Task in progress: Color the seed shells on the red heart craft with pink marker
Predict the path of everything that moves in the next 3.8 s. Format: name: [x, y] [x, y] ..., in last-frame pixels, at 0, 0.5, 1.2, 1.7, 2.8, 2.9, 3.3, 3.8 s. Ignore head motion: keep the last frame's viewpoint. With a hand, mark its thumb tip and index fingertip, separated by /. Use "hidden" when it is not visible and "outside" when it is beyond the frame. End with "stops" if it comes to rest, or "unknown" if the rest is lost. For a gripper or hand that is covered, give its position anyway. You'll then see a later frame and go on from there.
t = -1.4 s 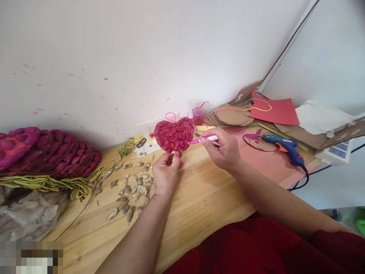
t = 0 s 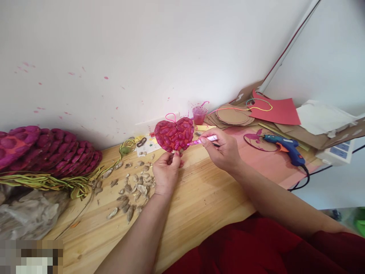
left hand: [181, 151]/[181, 155] [180, 151]/[181, 156] [181, 151]/[181, 155] [180, 151]/[181, 155] [179, 151]/[180, 155] [180, 151]/[180, 155] [178, 149]/[177, 154] [176, 149]/[176, 151]
right hand: [201, 139]/[201, 140] [201, 139]/[201, 140] [198, 141]/[199, 141] [201, 138]/[200, 139] [199, 144]/[196, 144] [199, 143]/[197, 144] [200, 142]/[199, 141] [196, 146]/[194, 146]

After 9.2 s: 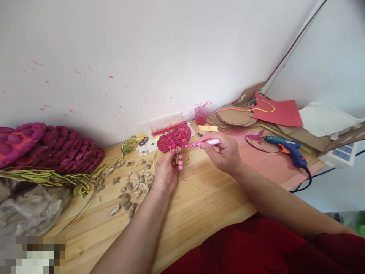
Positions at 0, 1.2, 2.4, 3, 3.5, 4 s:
pink and white marker: [205, 143] [208, 140] [210, 137] stops
right hand: [201, 144]/[200, 143] [205, 140]/[204, 139] [207, 135]/[207, 136] stops

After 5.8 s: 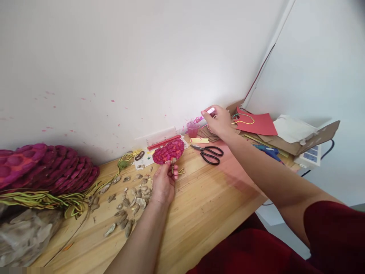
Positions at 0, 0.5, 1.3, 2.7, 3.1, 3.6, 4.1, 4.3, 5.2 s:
pink and white marker: [204, 115] [195, 120] [192, 121] [196, 121] [195, 124] [197, 126] [197, 147] [200, 156] [198, 166]
small plastic cup of pink dye: [193, 129] [193, 129] [193, 129] [193, 129] [192, 130] [192, 126] [194, 141] [195, 148] [194, 157]
right hand: [202, 114]/[203, 116] [193, 125]/[194, 123] [190, 123]/[192, 124] [192, 122]/[193, 123] [190, 125]/[191, 123] [189, 131]/[193, 117] [194, 152]/[194, 130] [197, 161]/[194, 142] [198, 165]/[192, 153]

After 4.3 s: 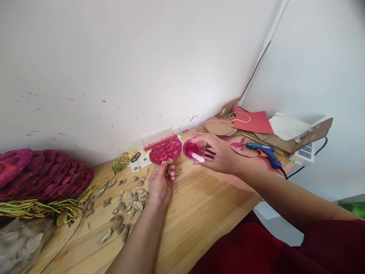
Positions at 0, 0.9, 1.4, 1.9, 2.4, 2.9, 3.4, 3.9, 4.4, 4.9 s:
pink and white marker: [197, 157] [195, 167] [197, 163] [197, 165] [197, 160] [195, 122] [194, 123] stops
small plastic cup of pink dye: [192, 149] [191, 158] [193, 155] [193, 157] [193, 152] [190, 125] [189, 125] [187, 126] stops
right hand: [194, 162]/[191, 143] [195, 167]/[189, 154] [194, 168]/[192, 150] [194, 171]/[191, 150] [194, 164]/[192, 145] [188, 127]/[192, 118] [187, 128]/[190, 119] [184, 128]/[189, 120] [186, 126]/[192, 119] [185, 128]/[190, 121]

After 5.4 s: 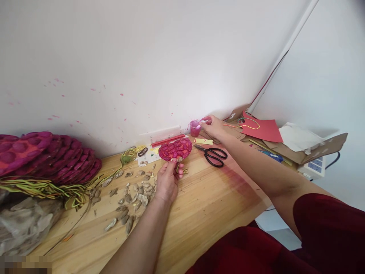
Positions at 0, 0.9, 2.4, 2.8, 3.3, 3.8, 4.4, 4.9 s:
pink and white marker: [202, 123] [198, 121] [194, 157] [196, 155] [198, 152] [196, 156] [199, 152] [197, 155]
right hand: [200, 123]/[202, 120] [195, 121]/[195, 123] [191, 157]/[192, 158] [193, 155]/[195, 155] stops

